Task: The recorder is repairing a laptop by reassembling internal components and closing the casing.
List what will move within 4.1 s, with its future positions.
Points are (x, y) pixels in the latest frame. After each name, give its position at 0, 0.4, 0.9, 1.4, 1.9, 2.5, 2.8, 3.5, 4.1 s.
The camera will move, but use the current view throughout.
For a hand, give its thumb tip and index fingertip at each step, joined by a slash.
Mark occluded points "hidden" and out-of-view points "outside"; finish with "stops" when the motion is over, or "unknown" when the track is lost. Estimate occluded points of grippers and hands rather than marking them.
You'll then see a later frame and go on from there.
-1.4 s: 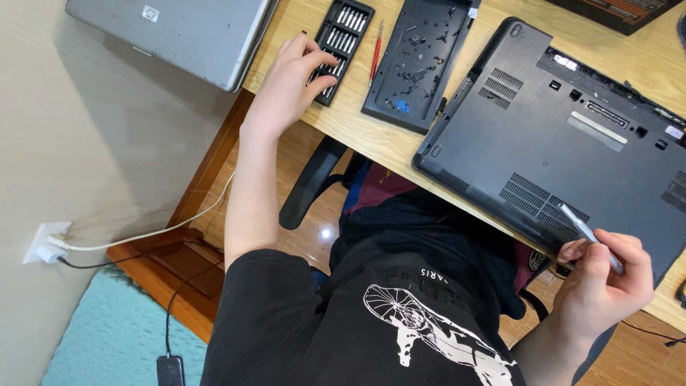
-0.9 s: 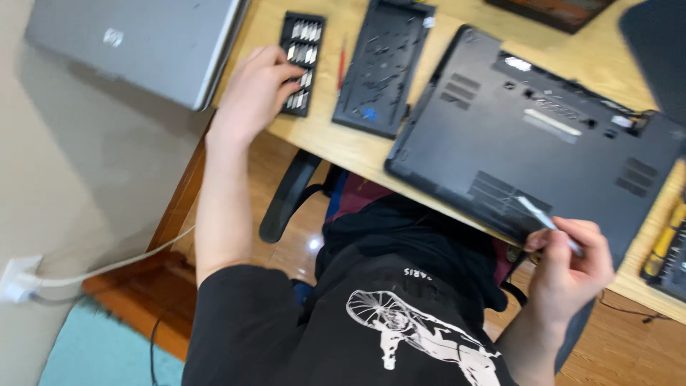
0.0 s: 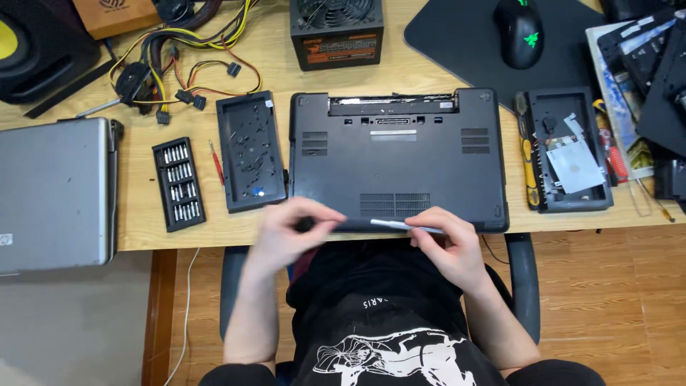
silver precision screwdriver: (407, 226) (410, 230) (415, 232) (424, 222) (412, 170) (404, 166) (405, 164) (378, 159) hidden
small metal screwdriver bit: (347, 222) (373, 227) (375, 229) (383, 223) (381, 176) (375, 173) (377, 171) hidden hidden
left hand: (331, 225)/(333, 217) (365, 231)/(369, 215) (371, 240)/(373, 222) (385, 242)/(385, 208) (373, 200)/(371, 186) (372, 199)/(371, 183) (373, 199)/(371, 183) (370, 182)/(367, 161) (380, 172)/(372, 162)
right hand: (417, 229)/(410, 219) (418, 233)/(412, 225) (423, 234)/(420, 227) (432, 224)/(429, 211) (413, 173)/(411, 165) (402, 164)/(406, 159) (400, 163)/(407, 158) (377, 156)/(388, 147) (367, 160)/(376, 150)

